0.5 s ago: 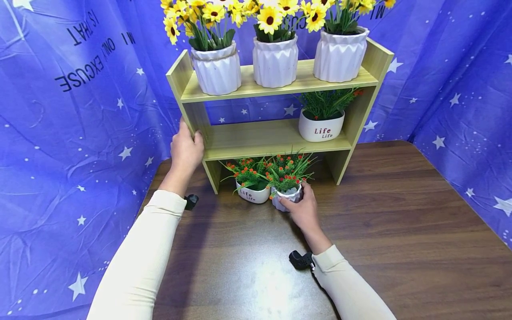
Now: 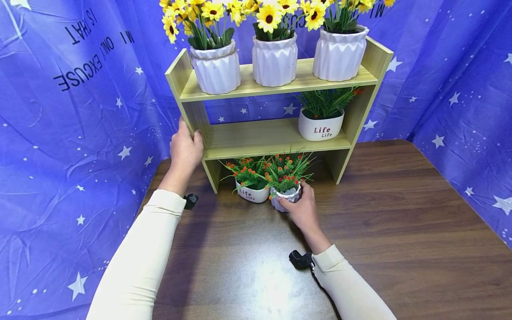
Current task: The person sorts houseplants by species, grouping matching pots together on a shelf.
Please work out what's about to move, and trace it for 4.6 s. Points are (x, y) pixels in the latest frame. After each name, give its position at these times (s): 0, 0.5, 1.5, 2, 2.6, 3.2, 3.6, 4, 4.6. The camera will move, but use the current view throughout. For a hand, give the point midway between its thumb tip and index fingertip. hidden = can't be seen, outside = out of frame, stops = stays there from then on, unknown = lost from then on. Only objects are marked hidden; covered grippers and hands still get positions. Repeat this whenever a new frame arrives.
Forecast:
ribbed white pot with orange flowers: (285, 192) (285, 191) (294, 183) (297, 166) (281, 147) (274, 132) stops
right hand: (290, 191) (288, 189) (297, 183) (297, 164) (284, 140) (277, 125) (278, 125) (283, 164) (263, 185)

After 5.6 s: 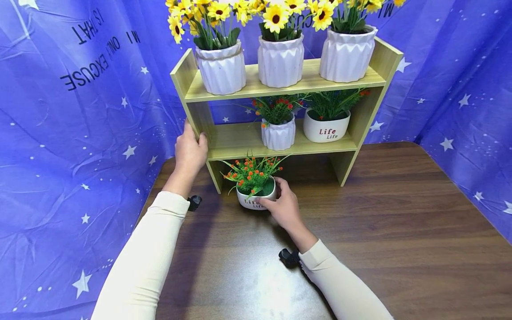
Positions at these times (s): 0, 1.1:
oval white "Life" pot with orange flowers: (255, 193) (245, 160)
right hand: (265, 189) (258, 153)

